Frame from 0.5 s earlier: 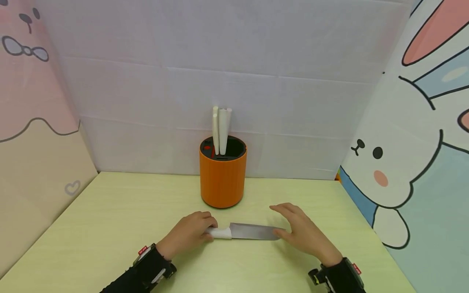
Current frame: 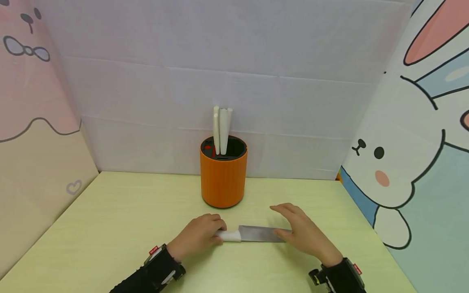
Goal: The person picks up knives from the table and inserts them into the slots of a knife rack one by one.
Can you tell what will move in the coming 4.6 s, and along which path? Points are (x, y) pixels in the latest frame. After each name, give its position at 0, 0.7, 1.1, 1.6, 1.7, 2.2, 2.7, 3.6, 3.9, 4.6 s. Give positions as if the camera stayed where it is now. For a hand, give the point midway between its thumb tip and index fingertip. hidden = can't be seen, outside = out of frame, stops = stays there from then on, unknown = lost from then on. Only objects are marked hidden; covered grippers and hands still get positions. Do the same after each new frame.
white-handled kitchen knife: (248, 234) (249, 234) (246, 234) (246, 234) (246, 234) (246, 234) (246, 235) (250, 230) (254, 223) (267, 205)
left hand: (223, 238) (223, 238) (219, 222) (206, 205) stops
right hand: (271, 220) (271, 220) (263, 221) (237, 222) (232, 223) (217, 232) (218, 238) (224, 230) (231, 219) (247, 196)

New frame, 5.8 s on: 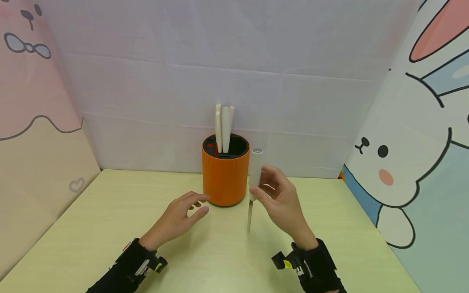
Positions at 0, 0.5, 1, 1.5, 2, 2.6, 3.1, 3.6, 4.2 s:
white-handled kitchen knife: (251, 203) (250, 204) (250, 204) (249, 204) (249, 204) (250, 204) (250, 203) (238, 181) (220, 148)
left hand: (209, 204) (210, 204) (218, 187) (244, 165) (261, 157) (260, 159) (259, 158) (242, 132) (223, 85)

